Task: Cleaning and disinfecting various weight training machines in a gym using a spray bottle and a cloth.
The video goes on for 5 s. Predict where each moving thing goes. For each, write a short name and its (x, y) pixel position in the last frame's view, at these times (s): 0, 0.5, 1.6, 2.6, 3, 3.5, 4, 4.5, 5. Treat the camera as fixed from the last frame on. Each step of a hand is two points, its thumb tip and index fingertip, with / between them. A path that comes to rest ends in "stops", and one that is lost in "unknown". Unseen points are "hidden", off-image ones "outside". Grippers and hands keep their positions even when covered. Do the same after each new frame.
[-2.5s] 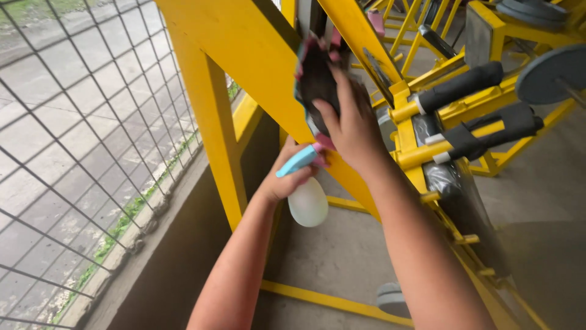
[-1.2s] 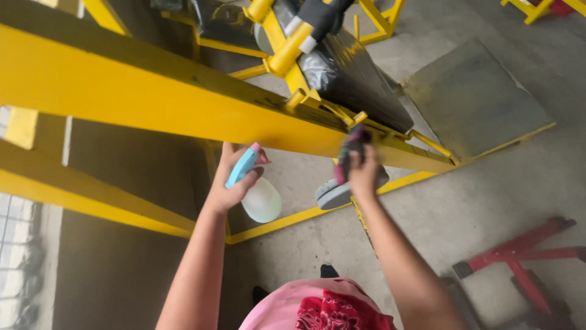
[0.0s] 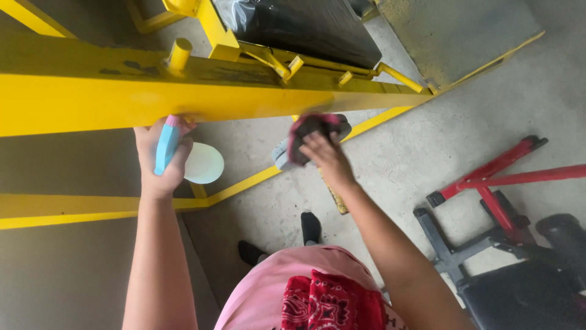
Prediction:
spray bottle with blue and pink trigger head: (190, 158) (244, 191) (261, 157) (281, 151) (285, 147) (286, 140) (281, 148) (289, 164) (290, 170)
dark cleaning cloth with pink and blue edges: (311, 136) (326, 156) (297, 157) (312, 139) (322, 141) (314, 152) (331, 139) (330, 127) (321, 136)
left hand: (184, 140)/(188, 131) (243, 183)/(246, 164) (270, 160)/(275, 147) (292, 152)/(274, 131) (292, 145)/(276, 127) (291, 141)/(275, 117) (285, 149)/(273, 123) (294, 170)/(290, 148) (294, 177)/(294, 153)
right hand: (318, 156)/(306, 146) (334, 150)/(332, 144) (291, 145)/(290, 143) (322, 129)/(322, 121) (335, 123)/(330, 124) (323, 129)/(318, 134) (334, 123)/(326, 124) (330, 132)/(336, 112) (325, 157)/(319, 138)

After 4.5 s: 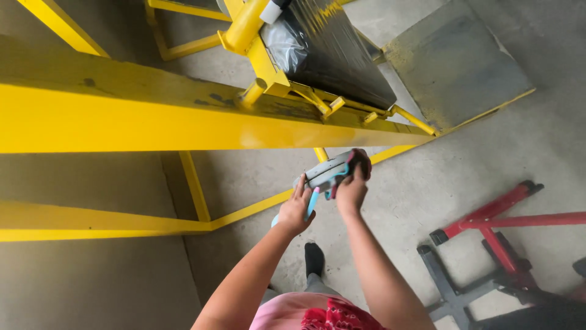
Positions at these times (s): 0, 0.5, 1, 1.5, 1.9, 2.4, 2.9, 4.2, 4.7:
spray bottle with blue and pink trigger head: (308, 206) (310, 213) (311, 218) (310, 210) (308, 211) (314, 209) (313, 212) (296, 259) (266, 256)
dark cleaning cloth with pink and blue edges: (351, 171) (342, 181) (339, 221) (334, 198) (333, 204) (365, 257) (339, 207) (350, 237) (298, 241)
left hand: (312, 213)/(310, 190) (313, 220)/(315, 196) (316, 221)/(319, 198) (310, 218)/(316, 192) (309, 218)/(313, 194) (314, 219)/(318, 194) (313, 219)/(319, 194) (296, 268)/(308, 247) (277, 256)/(283, 236)
right hand: (350, 176)/(357, 157) (346, 202)/(341, 183) (350, 236)/(340, 222) (347, 210)/(339, 199) (338, 219)/(324, 204) (370, 261)/(360, 250) (342, 225)/(351, 201) (336, 251)/(333, 244) (304, 239)/(303, 224)

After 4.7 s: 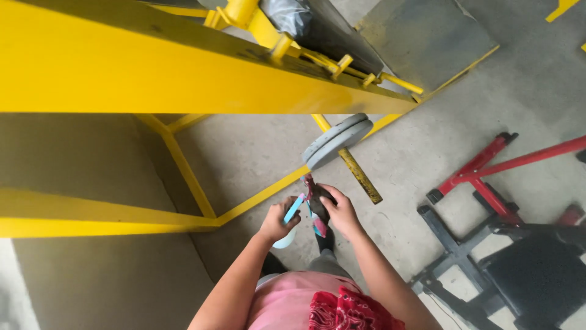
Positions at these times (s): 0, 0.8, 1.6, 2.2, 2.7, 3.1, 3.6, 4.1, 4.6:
spray bottle with blue and pink trigger head: (288, 223) (218, 181) (215, 181) (226, 197) (258, 202) (279, 212) (273, 213) (238, 244) (220, 240)
dark cleaning cloth with pink and blue edges: (316, 204) (199, 84) (239, 101) (268, 151) (255, 172) (260, 186) (260, 192) (255, 200) (251, 206)
left hand: (299, 221)/(301, 202) (220, 177)/(213, 155) (218, 168)/(211, 146) (231, 180)/(224, 164) (266, 196)/(250, 177) (277, 203)/(256, 187) (279, 207)/(250, 196) (249, 238)/(221, 228) (229, 240)/(206, 225)
right hand: (322, 200)/(318, 187) (234, 117)/(208, 99) (256, 124)/(232, 115) (270, 146)/(261, 138) (251, 172)/(247, 163) (259, 189)/(257, 173) (259, 199)/(252, 181) (253, 199)/(246, 189) (257, 202)/(245, 191)

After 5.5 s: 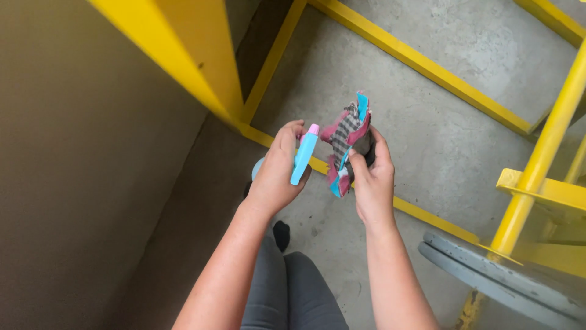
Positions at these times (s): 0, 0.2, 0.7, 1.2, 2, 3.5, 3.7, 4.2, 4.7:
spray bottle with blue and pink trigger head: (300, 159) (313, 129) (321, 105) (334, 99) (338, 80) outside outside (276, 15) outside
dark cleaning cloth with pink and blue edges: (349, 142) (352, 120) (360, 97) (367, 105) (368, 93) outside outside (296, 10) outside
left hand: (306, 167)/(306, 132) (314, 140)/(317, 103) (321, 116)/(331, 82) (332, 111)/(347, 80) (338, 90)/(349, 54) outside outside (285, 16)/outside outside
right hand: (352, 151)/(364, 125) (352, 128)/(364, 105) (357, 107)/(368, 86) (375, 121)/(385, 98) (374, 105)/(379, 79) outside outside (301, 13)/(298, 7) outside

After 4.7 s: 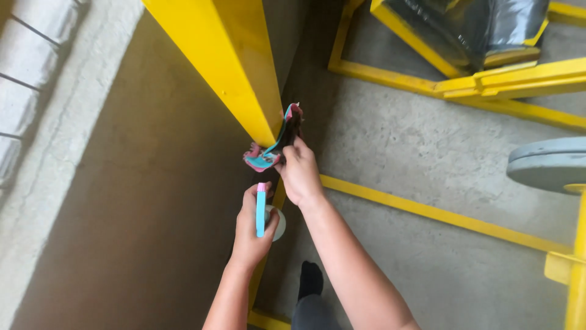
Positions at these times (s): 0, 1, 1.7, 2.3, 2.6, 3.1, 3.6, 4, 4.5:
spray bottle with blue and pink trigger head: (266, 215) (220, 258) outside outside outside hidden hidden hidden hidden
dark cleaning cloth with pink and blue edges: (277, 142) (91, 185) hidden hidden hidden hidden hidden hidden hidden
left hand: (275, 211)/(266, 185) (238, 250)/(211, 202) outside/(49, 307) outside outside unknown
right hand: (285, 143)/(280, 126) (133, 234)/(115, 101) unknown

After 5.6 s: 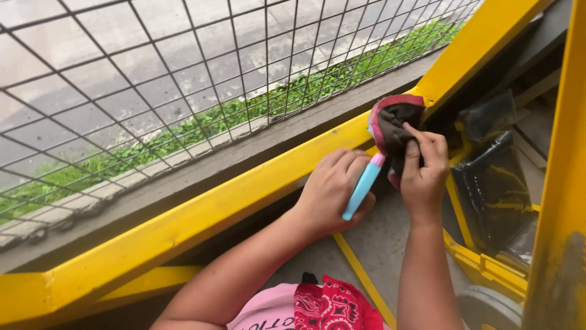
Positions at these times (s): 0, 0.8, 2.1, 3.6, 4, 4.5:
spray bottle with blue and pink trigger head: (361, 190) (262, 251) (116, 256) (314, 183) (307, 190) (312, 184)
dark cleaning cloth with pink and blue edges: (396, 126) (275, 154) (112, 201) (350, 113) (335, 129) (350, 131)
left hand: (369, 198)/(371, 161) (272, 224)/(258, 223) (124, 244)/(82, 237) (320, 190)/(301, 130) (321, 188)/(301, 127) (326, 179)/(312, 124)
right hand: (412, 140)/(408, 125) (282, 158)/(271, 143) (133, 235)/(89, 238) (368, 127)/(354, 111) (344, 150)/(332, 135) (346, 160)/(355, 139)

